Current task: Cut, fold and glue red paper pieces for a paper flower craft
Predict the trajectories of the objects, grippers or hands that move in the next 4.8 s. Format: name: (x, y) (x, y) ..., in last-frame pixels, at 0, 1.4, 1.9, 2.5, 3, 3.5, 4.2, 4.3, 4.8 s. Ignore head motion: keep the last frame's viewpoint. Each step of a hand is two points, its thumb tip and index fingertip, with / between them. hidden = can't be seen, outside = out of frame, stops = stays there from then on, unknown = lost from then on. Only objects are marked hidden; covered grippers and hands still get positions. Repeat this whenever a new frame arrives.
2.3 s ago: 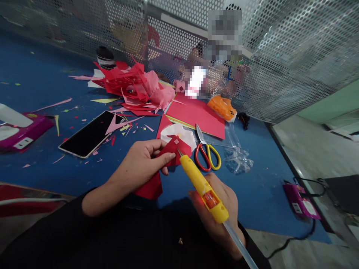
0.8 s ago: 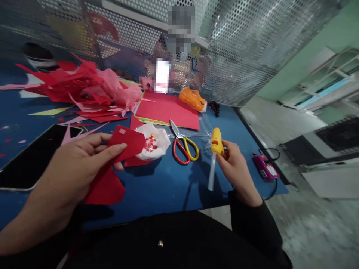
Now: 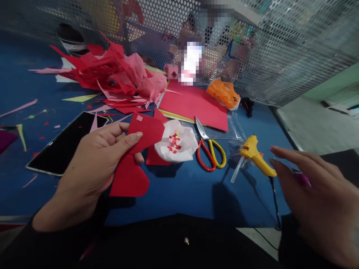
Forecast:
red paper cutout: (134, 151) (136, 149) (147, 156) (171, 172) (179, 169) (181, 165) (185, 171) stops
tiny pink paper square: hidden hidden (193, 151) (197, 165) (200, 170) (185, 176) (188, 182) (188, 182) (197, 168)
left hand: (147, 134)/(143, 131) (144, 138)/(141, 134) (157, 144)/(154, 143) (182, 171)/(170, 150) (188, 178)/(184, 176) (188, 179)/(186, 181) (188, 182)/(188, 187) (187, 183)/(188, 188) (185, 179)/(180, 182)
right hand: (272, 159)/(269, 147) (183, 136)/(181, 140) (194, 151)/(192, 153) (198, 166)/(196, 165) (202, 170)/(199, 170) (192, 176)/(187, 176) (193, 180)/(192, 182) (194, 180)/(191, 184) (200, 166)/(201, 171)

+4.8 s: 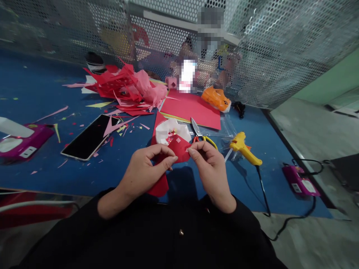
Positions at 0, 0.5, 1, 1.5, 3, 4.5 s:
red paper cutout: (176, 150) (171, 162) (171, 161) (172, 162) (163, 167) (164, 168)
tiny pink paper square: (187, 150) (183, 152) (180, 152) (180, 152) (172, 158) (173, 157)
left hand: (178, 156)/(174, 160) (181, 153)/(180, 154) (183, 156)/(182, 153) (183, 154)/(182, 153) (176, 151)/(173, 159) (179, 153)/(176, 156)
right hand: (189, 148)/(190, 153) (187, 150)/(186, 155) (183, 150)/(184, 154) (183, 150)/(185, 155) (183, 159)/(186, 148) (183, 159)/(186, 148)

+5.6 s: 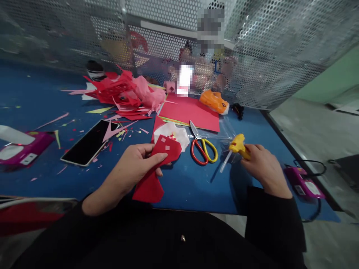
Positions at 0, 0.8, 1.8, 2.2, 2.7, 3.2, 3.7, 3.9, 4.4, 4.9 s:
red paper cutout: (158, 164) (156, 162) (157, 162) (157, 163) (157, 163) (157, 163) (157, 163) (157, 163) (156, 163) (159, 153)
yellow hot glue gun: (240, 146) (204, 181) (198, 181) (198, 181) stops
right hand: (244, 157)/(242, 149) (191, 186)/(190, 182) (187, 180)/(191, 184) (187, 181)/(193, 186) (185, 183)/(195, 187) (187, 180)/(194, 187) (185, 182)/(195, 187) (186, 182)/(195, 187) (186, 183)/(192, 187) (187, 181)/(193, 184)

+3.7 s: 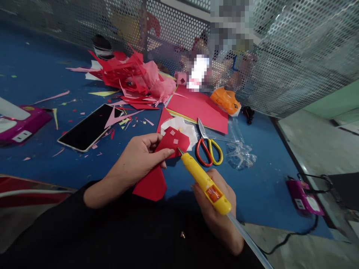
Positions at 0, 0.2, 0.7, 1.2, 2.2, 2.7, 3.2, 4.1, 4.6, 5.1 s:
red paper cutout: (163, 159) (163, 159) (162, 159) (166, 149) (153, 137) (144, 132) stops
yellow hot glue gun: (206, 183) (206, 183) (206, 184) (206, 182) (245, 147) (247, 150) stops
tiny pink paper square: (176, 141) (175, 141) (174, 141) (176, 145) (166, 123) (155, 118) stops
left hand: (176, 149)/(174, 151) (176, 149)/(173, 151) (175, 150)/(173, 151) (175, 151)/(173, 154) (164, 129)/(159, 127) (152, 122)/(148, 122) stops
right hand: (191, 183)/(200, 190) (192, 184)/(200, 190) (191, 185)/(197, 190) (193, 183)/(199, 186) (247, 155)/(244, 147) (224, 137)/(217, 132) (179, 133)/(181, 138) (178, 135)/(180, 139) (181, 132)/(178, 135) (183, 132)/(182, 137)

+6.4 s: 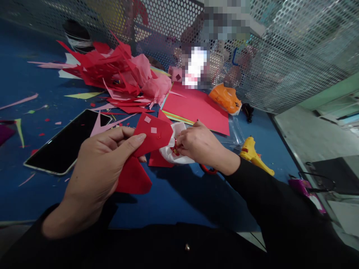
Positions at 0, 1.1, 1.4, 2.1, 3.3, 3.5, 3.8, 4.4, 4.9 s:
red paper cutout: (142, 146) (142, 147) (152, 150) (187, 152) (192, 148) (192, 146) (191, 145) (189, 145) (191, 151)
tiny pink paper square: (154, 130) (154, 129) (165, 134) (201, 147) (198, 144) (197, 143) (198, 144) (196, 142) (199, 146)
tiny pink paper square: hidden hidden (196, 135) (209, 151) (201, 154) (209, 154) (199, 159) (203, 157) (206, 152)
left hand: (149, 136)/(145, 135) (150, 135)/(146, 136) (162, 138)/(158, 139) (198, 156)/(184, 135) (198, 161)/(195, 164) (199, 158)/(195, 161) (199, 159)/(195, 163) (198, 157)/(194, 162) (199, 157)/(186, 156)
right hand: (180, 147)/(181, 148) (187, 138)/(184, 141) (199, 136)/(196, 141) (211, 150)/(209, 155) (210, 154)/(201, 155) (214, 153)/(210, 155) (202, 156)/(202, 158) (208, 155)/(208, 161) (210, 151)/(209, 155)

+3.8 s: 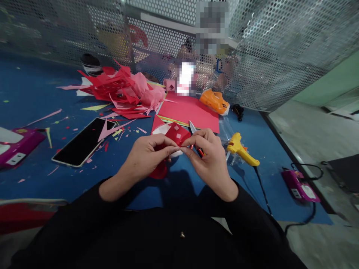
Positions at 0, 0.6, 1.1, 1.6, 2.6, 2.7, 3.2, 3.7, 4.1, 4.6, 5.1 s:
red paper cutout: (173, 137) (172, 137) (174, 142) (169, 144) (167, 145) (166, 144) (165, 146) (168, 149) (165, 151) stops
tiny pink paper square: (178, 136) (177, 135) (180, 138) (177, 141) (175, 141) (174, 140) (172, 144) (176, 138) (174, 140) stops
tiny pink paper square: (180, 148) (183, 146) (186, 142) (182, 147) (179, 148) (177, 147) (176, 149) (180, 144) (177, 146) stops
left hand: (179, 148)/(178, 152) (179, 146)/(177, 151) (179, 146)/(170, 146) (180, 149)/(178, 152) (178, 149)/(176, 155) (178, 147)/(175, 153) (181, 147)/(175, 153) (178, 144)/(176, 152) (174, 143)/(174, 153) (173, 144)/(174, 155) (173, 143)/(171, 157)
right hand: (182, 146)/(183, 147) (186, 144)/(187, 149) (189, 141)/(189, 145) (185, 145)/(186, 149) (182, 146)/(185, 148) (185, 143)/(188, 138) (183, 148)/(184, 138) (189, 142)/(191, 134) (181, 145)/(179, 145) (181, 145)/(178, 147) (181, 146)/(177, 148)

